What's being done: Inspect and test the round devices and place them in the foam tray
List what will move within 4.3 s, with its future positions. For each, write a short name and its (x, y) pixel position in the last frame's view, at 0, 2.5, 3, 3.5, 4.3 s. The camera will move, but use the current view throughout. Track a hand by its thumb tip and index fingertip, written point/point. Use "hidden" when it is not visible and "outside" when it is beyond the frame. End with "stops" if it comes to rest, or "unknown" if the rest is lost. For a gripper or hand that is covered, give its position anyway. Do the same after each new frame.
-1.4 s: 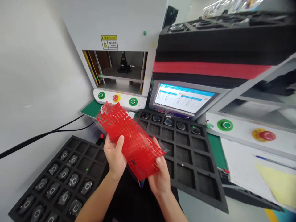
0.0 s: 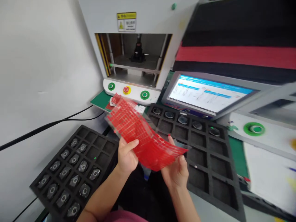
stack of red sticker sheets: (142, 137) hidden (100, 104) (101, 102) (94, 100)
right hand: (179, 150)/(166, 134) (170, 159)/(182, 145) (171, 160)/(184, 146) (175, 161)/(188, 148) (176, 162)/(190, 150)

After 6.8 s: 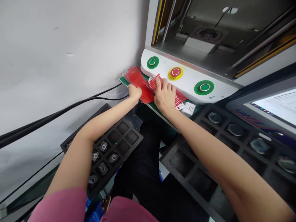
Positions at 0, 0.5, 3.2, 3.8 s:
stack of red sticker sheets: (140, 84) (145, 80) stops
partly used red sticker sheet: (167, 91) (172, 86) stops
round black watch case: (208, 33) (208, 33) (226, 115) outside
right hand: (159, 91)/(157, 79) (182, 119)/(180, 108) outside unknown

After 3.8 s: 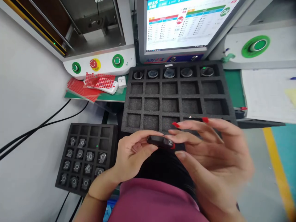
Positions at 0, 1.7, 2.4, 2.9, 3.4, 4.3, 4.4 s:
round black watch case: (161, 142) (172, 145) (166, 142) (167, 142) (149, 129) (146, 119) (149, 120)
left hand: (161, 146)/(166, 138) (161, 148)/(176, 138) (161, 146)/(172, 137) (159, 147)/(171, 135) (147, 133)/(149, 123) (146, 120)/(144, 113) (149, 120)/(147, 113)

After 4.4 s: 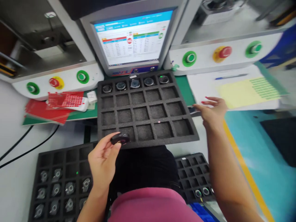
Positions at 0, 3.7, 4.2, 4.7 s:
right hand: (192, 104)/(207, 99) (256, 32)/(251, 39) unknown

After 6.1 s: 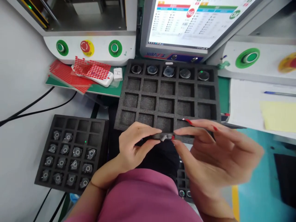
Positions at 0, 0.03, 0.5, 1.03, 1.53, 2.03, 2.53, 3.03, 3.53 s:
round black watch case: (164, 136) (164, 136) (164, 128) (166, 129) (171, 131) (172, 135) (178, 131) (144, 109) (135, 82)
left hand: (159, 139)/(162, 134) (159, 140)/(162, 134) (160, 139)/(164, 133) (162, 141)/(165, 135) (165, 142)/(168, 137) (165, 143)/(169, 138) (163, 143)/(170, 135) (137, 107)/(137, 103) (134, 78)/(133, 79)
right hand: (171, 140)/(214, 129) (171, 141)/(212, 130) (172, 145)/(217, 128) (172, 148)/(188, 140) (179, 141)/(184, 142) unknown

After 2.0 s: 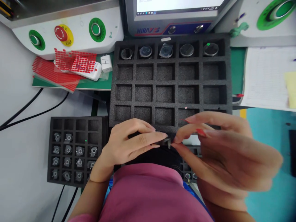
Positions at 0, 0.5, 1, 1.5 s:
round black watch case: (165, 141) (164, 139) (130, 107) (123, 73)
left hand: (160, 145)/(165, 138) (158, 145)/(165, 136) (123, 104)/(124, 99) (123, 67)/(122, 68)

